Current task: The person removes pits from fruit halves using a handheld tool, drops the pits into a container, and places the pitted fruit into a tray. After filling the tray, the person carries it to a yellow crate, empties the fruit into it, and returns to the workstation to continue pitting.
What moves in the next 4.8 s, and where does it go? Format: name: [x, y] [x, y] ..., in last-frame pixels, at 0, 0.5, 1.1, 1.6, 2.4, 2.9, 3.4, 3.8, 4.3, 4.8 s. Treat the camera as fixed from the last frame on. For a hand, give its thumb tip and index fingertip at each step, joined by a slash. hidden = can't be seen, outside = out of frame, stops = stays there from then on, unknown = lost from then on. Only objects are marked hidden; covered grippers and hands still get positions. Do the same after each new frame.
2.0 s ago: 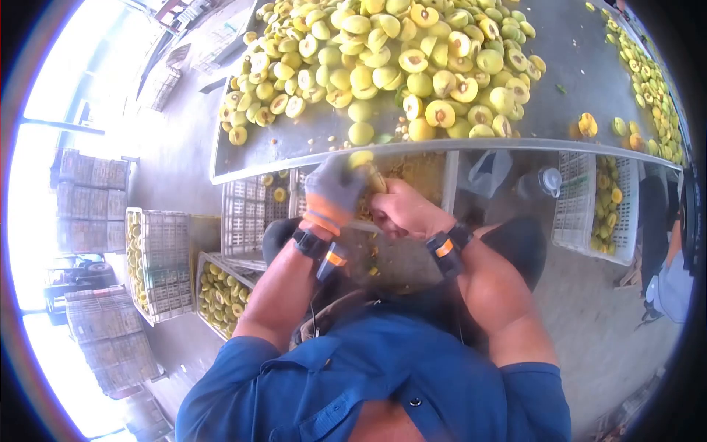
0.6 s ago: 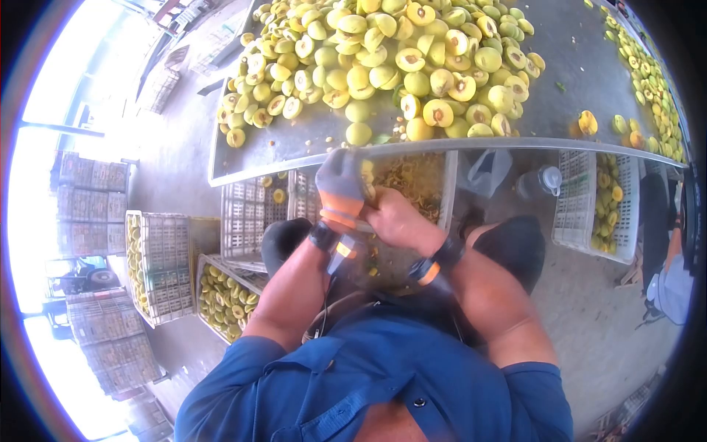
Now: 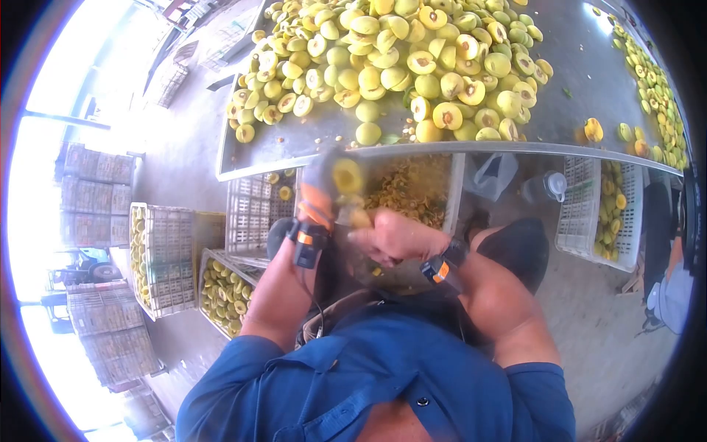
wooden-handled pitting tool: [359, 218] [379, 191] [384, 166] [383, 179] [369, 202] [381, 187] [399, 167] [406, 172] [387, 179] [386, 166]
yellow-green fruit half: [368, 134] [368, 134] [352, 133] [367, 162] [330, 166] hidden hidden hidden hidden hidden
yellow-green fruit half: [368, 110] [368, 110] [368, 110] [368, 110] [368, 110] [368, 110] [362, 126] [298, 162] hidden hidden
left hand: [337, 164]/[338, 154] [299, 145]/[290, 134] [349, 146]/[345, 126] [362, 158]/[366, 146] [329, 162]/[329, 143] [351, 122]/[336, 107] [361, 131]/[362, 118] [289, 162]/[298, 148] [339, 90]/[338, 67] [342, 118]/[345, 113]
right hand: [351, 236]/[360, 242] [369, 204]/[376, 209] [371, 181]/[370, 187] [374, 194]/[373, 194] [362, 221]/[372, 227] [372, 201]/[375, 202] [386, 180]/[384, 183] [392, 186]/[394, 192] [377, 191]/[380, 193] [376, 180]/[375, 176]

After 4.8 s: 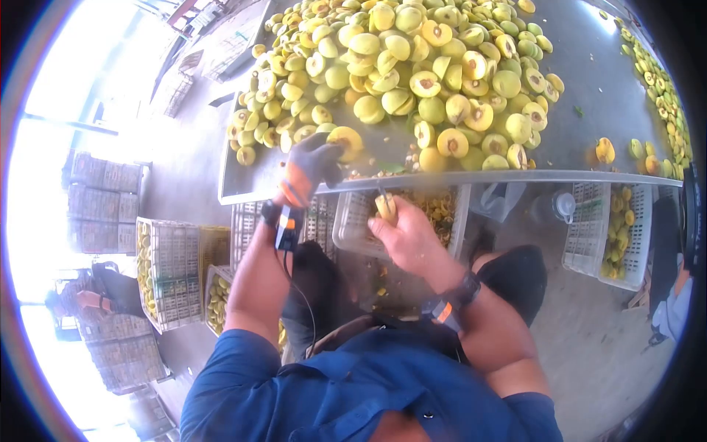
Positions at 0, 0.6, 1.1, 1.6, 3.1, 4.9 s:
wooden-handled pitting tool: [386, 206] [389, 211] [371, 237] [380, 232] [385, 215] [374, 256]
yellow fruit half: [345, 143] [376, 187] [372, 208] hidden hidden hidden
golden yellow fruit half: hidden [370, 166] [370, 166] [370, 166] [372, 198] [255, 219]
left hand: [340, 150]/[344, 144] [373, 197]/[372, 184] [364, 191]/[369, 185] [297, 182]/[287, 169] [371, 199]/[365, 180] [241, 202]/[243, 195]
right hand: [374, 221]/[374, 215] [374, 226]/[373, 224] [363, 254]/[370, 261] [371, 246]/[372, 252] [380, 230]/[378, 225] [366, 274]/[373, 276]

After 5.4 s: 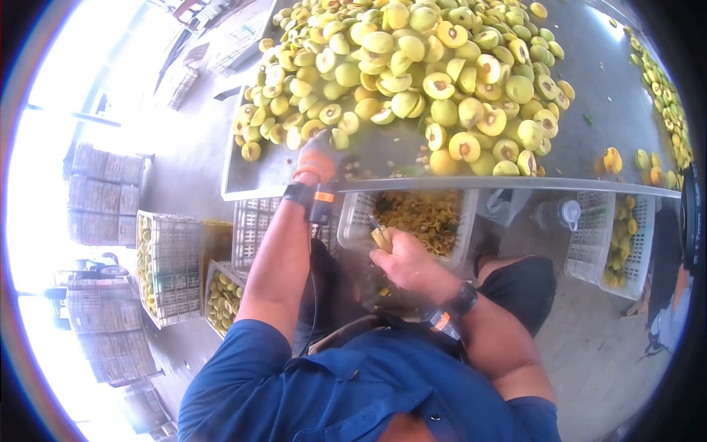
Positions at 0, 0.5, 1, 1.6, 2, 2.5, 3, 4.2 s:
wooden-handled pitting tool: [380, 236] [392, 226] [411, 204] [410, 216] [407, 218] [400, 224] [396, 221] [389, 232]
green fruit half: [338, 138] [377, 142] [396, 186] [396, 214] [396, 208] [390, 212] [395, 211] [417, 223]
left hand: [350, 152]/[332, 133] [378, 143]/[368, 126] [396, 189]/[391, 161] [381, 202]/[387, 180] [395, 214]/[385, 185] [395, 214]/[390, 192] [389, 188]/[388, 178] [384, 180]/[389, 184]
right hand: [375, 253]/[379, 250] [385, 240]/[389, 232] [406, 218]/[412, 204] [401, 232]/[404, 222] [401, 231]/[405, 222] [397, 237]/[398, 230] [389, 243]/[385, 236] [385, 255]/[381, 253]

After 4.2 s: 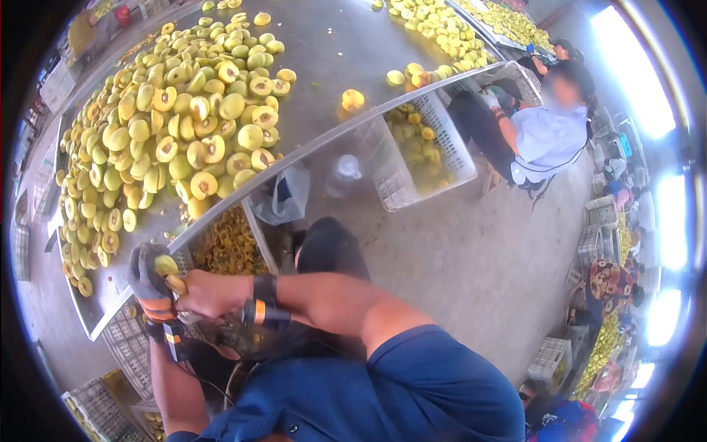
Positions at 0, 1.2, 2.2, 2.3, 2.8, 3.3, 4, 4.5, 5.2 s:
wooden-handled pitting tool: [176, 285] [175, 286] [176, 289] [176, 290] [172, 291] [174, 300] [185, 291] [177, 295] [178, 272]
green fruit half: [166, 265] [167, 267] [164, 268] [164, 270] [161, 268] [167, 279] [141, 290] hidden hidden
left hand: [148, 250]/[158, 251] [151, 255]/[158, 252] [161, 261]/[159, 253] [167, 267]/[159, 253] [164, 267]/[155, 251] [175, 276]/[163, 259] [125, 284]/[134, 273] [89, 230]/[76, 222] [133, 207]/[123, 193]
right hand: [183, 304]/[184, 305] [176, 295]/[172, 288] [172, 302]/[179, 305] [169, 301]/[173, 302] [170, 314]/[182, 318] [175, 322]/[187, 325] [188, 312]/[194, 308] [172, 315]/[175, 307] [186, 286]/[189, 281]

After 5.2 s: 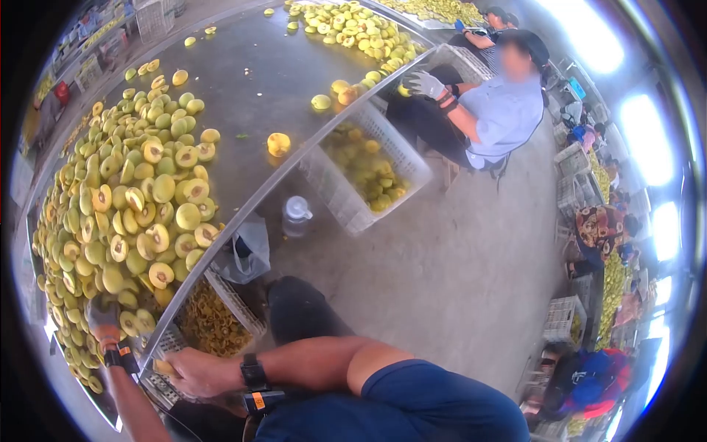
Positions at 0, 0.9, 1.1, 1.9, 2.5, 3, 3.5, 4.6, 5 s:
wooden-handled pitting tool: [164, 367] [164, 306] [169, 304] [181, 312] [189, 318] [183, 332] [181, 342] [182, 369] [177, 359]
yellow fruit half: hidden [150, 329] [151, 327] [158, 314] [165, 309] [163, 321] [156, 333] [162, 353] [148, 352]
left hand: [110, 305]/[97, 293] [156, 326]/[147, 309] [149, 321]/[144, 307] [158, 315]/[143, 298] [172, 302]/[160, 286] [150, 313]/[151, 301] [147, 327]/[137, 316] [143, 342]/[150, 333] [125, 343]/[129, 337]
right hand: [174, 378]/[175, 372] [164, 319]/[168, 306] [168, 318]/[170, 306] [184, 312]/[180, 309] [192, 331]/[189, 324] [192, 351]/[191, 356] [189, 357]/[188, 354] [192, 385]/[196, 391] [184, 373]/[185, 376]

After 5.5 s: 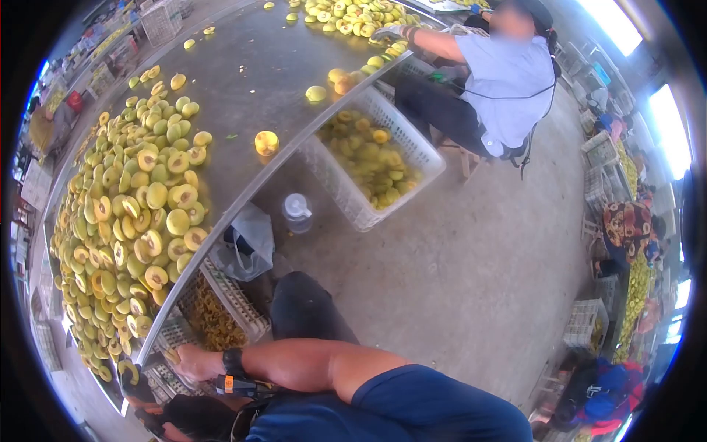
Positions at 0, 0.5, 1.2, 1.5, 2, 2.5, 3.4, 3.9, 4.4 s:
wooden-handled pitting tool: [172, 355] [172, 357] [171, 353] [170, 351] [169, 348] [169, 329] [170, 331] [171, 358] [171, 352]
golden yellow fruit half: hidden hidden hidden hidden hidden [121, 229] [154, 320] [160, 336] hidden
left hand: [125, 372]/[122, 363] [102, 385]/[97, 380] [349, 379]/[384, 354] [263, 350]/[278, 319] [111, 218]/[107, 198] [121, 231]/[117, 215] [153, 323]/[143, 306] [155, 335]/[148, 319] [111, 338]/[103, 333]
right hand: [175, 368]/[181, 368] [175, 371]/[180, 371] [184, 363]/[186, 366] [182, 361]/[183, 364] [168, 359]/[172, 360] [168, 343]/[173, 341] [175, 343]/[172, 336] [177, 374]/[183, 379] [171, 366]/[176, 368]

